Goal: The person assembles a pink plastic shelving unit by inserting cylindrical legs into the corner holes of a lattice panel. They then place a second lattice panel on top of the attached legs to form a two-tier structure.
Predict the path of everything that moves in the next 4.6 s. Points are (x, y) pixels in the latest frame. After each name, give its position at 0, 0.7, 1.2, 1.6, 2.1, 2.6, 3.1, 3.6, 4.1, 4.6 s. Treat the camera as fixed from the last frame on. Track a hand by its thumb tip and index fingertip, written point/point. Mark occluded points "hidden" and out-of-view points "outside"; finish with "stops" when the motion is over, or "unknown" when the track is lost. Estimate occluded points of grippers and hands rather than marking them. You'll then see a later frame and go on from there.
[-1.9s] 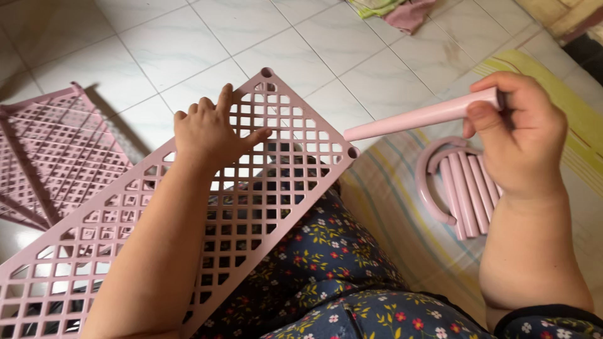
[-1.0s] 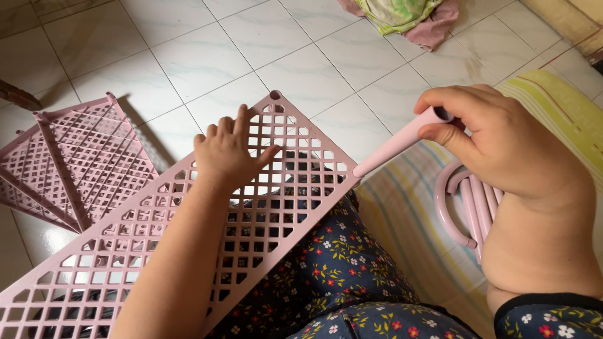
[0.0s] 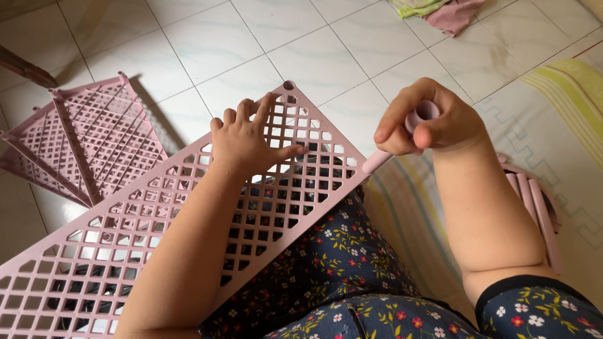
pink plastic tube leg: (399, 140) (395, 138) (393, 138) (388, 133) (394, 138) (392, 135) (392, 139) stops
left hand: (304, 154)/(268, 94) (304, 157)/(268, 99) (305, 156)/(268, 100) (305, 158)/(270, 105) (305, 157)/(269, 100) (307, 156)/(272, 101) (306, 158)/(271, 105) stops
right hand: (429, 139)/(385, 140) (391, 123)/(382, 130) (377, 125)/(365, 131) (403, 115)/(397, 141) (396, 103)/(396, 130) (401, 136)/(366, 138) (404, 124)/(396, 147) (387, 95)/(382, 110) (408, 143)/(383, 150) (379, 133)/(376, 132)

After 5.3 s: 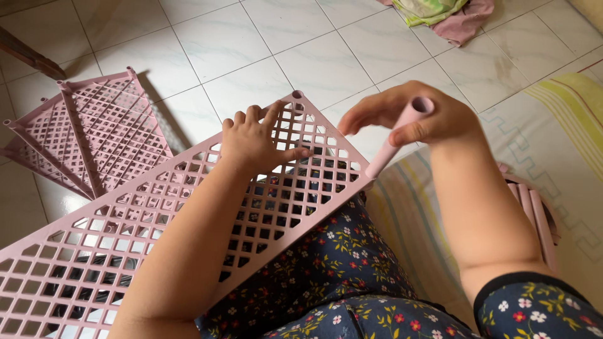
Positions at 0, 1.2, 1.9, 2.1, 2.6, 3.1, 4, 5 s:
right hand: (386, 131)/(354, 121) (373, 125)/(363, 115) (390, 142)/(384, 146) (385, 134)/(377, 137) (373, 115)/(365, 102) (393, 154)/(382, 150) (384, 151)/(351, 122) (379, 115)/(374, 110)

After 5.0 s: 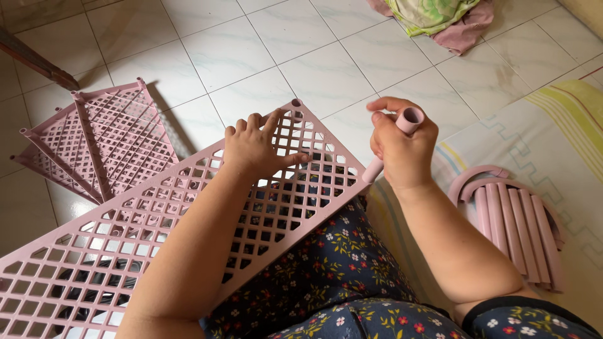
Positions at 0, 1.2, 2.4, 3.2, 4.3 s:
pink lattice shelf panel: (179, 258) (180, 262) (178, 255) (208, 216) (187, 251)
pink plastic tube leg: (390, 147) (387, 147) (391, 151) (397, 152) (421, 201)
left hand: (309, 162)/(277, 112) (311, 165)/(279, 116) (310, 162)/(275, 108) (315, 161)/(276, 106) (322, 183)/(284, 117)
right hand: (379, 118)/(374, 113) (374, 120)/(371, 108) (386, 119)/(385, 116) (472, 242)/(487, 246) (539, 93)/(559, 87)

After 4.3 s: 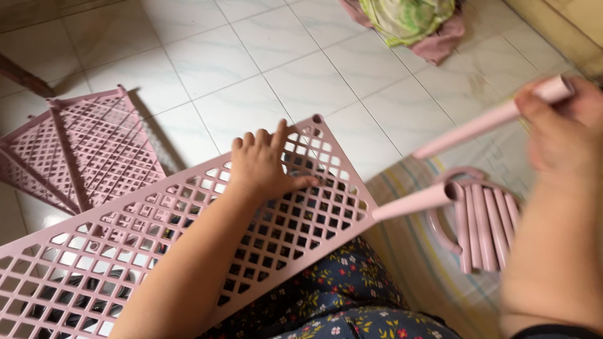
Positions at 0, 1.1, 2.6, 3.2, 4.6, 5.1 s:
pink plastic tube leg: (492, 119) (337, 81) (341, 94) (342, 90) (340, 91) (345, 90)
left hand: (319, 187)/(280, 121) (320, 191)/(282, 120) (326, 171)/(299, 164) (326, 163)/(296, 147) (327, 165)/(303, 154) (329, 166)/(313, 149)
right hand: (524, 99)/(541, 93) (334, 49)/(337, 56) (342, 73)/(321, 55) (345, 86)/(324, 84) (333, 73)/(327, 71) (333, 72)/(316, 65)

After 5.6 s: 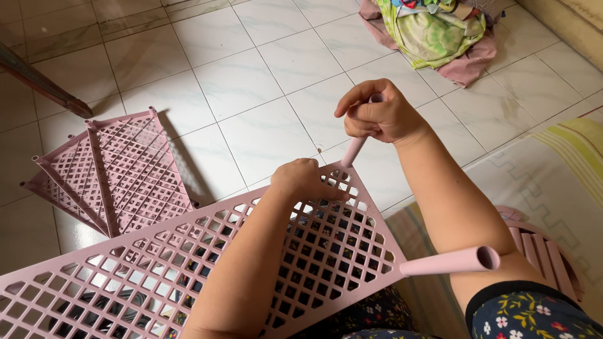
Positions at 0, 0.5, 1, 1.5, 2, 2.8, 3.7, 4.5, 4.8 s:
left hand: (349, 202)/(331, 178) (348, 200)/(324, 185) (348, 201)/(322, 180) (348, 201)/(329, 184) (346, 204)/(324, 189) (344, 204)/(329, 184) (351, 202)/(333, 181) (351, 204)/(338, 180) (352, 202)/(321, 180)
right hand: (354, 115)/(344, 117) (348, 101)/(340, 91) (347, 114)/(335, 117) (348, 95)/(347, 100) (347, 123)/(332, 119) (345, 130)/(347, 138) (338, 111)/(342, 117) (349, 100)/(344, 116) (344, 120)/(332, 105)

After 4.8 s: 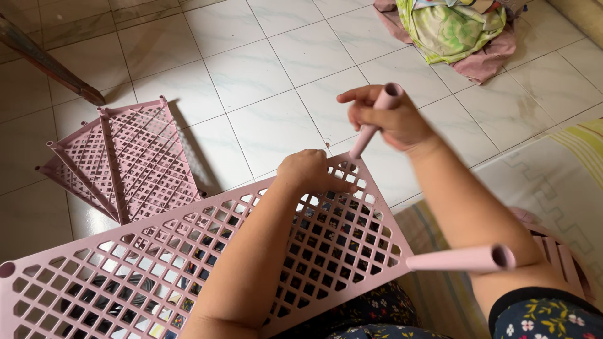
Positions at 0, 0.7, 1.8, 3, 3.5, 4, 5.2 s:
pink lattice shelf panel: (209, 270) (209, 269) (208, 269) (211, 273) (218, 270) (257, 180) (141, 118)
pink plastic tube leg: (374, 123) (371, 123) (371, 121) (375, 125) (375, 126) (446, 106) outside
left hand: (357, 195)/(326, 172) (357, 196)/(336, 176) (355, 195)/(331, 176) (357, 198)/(345, 171) (354, 198)/(325, 160) (155, 206)/(110, 200) outside
right hand: (351, 110)/(339, 94) (355, 118)/(349, 118) (356, 94)/(361, 112) (364, 117)/(355, 117) (364, 104)/(359, 101) (445, 71)/(452, 69) (357, 182)/(386, 137)

